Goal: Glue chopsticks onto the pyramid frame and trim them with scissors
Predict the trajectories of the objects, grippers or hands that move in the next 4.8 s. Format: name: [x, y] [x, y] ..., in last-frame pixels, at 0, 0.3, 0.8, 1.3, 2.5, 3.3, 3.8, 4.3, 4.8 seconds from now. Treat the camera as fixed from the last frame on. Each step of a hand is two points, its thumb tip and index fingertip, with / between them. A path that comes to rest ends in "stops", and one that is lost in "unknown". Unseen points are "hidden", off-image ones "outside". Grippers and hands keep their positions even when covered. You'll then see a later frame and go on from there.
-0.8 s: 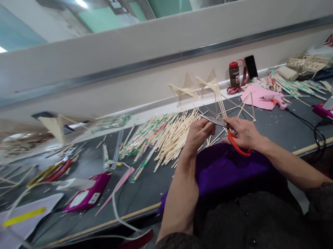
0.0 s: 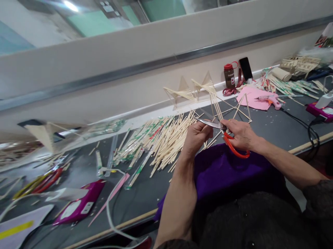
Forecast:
red and yellow handled scissors: [226, 133] [226, 133] [225, 133] [226, 134] [270, 110] [270, 115] stops
wooden chopstick: [210, 125] [210, 124] [209, 125] [210, 125] [215, 134] [219, 129] [219, 127] [222, 128] [223, 129]
left hand: [215, 124]/[212, 134] [214, 123]/[213, 126] [215, 122]/[211, 133] [214, 122]/[210, 133] [222, 125]/[223, 129] [226, 129]/[228, 133] [221, 131]/[222, 137] [224, 132]/[222, 138] [225, 131]/[221, 138]
right hand: [225, 136]/[219, 126] [223, 137]/[219, 126] [219, 141]/[218, 123] [220, 141]/[220, 127] [265, 113]/[273, 107] [241, 114]/[248, 123] [217, 126]/[230, 136] [219, 128]/[232, 137] [220, 127]/[232, 136]

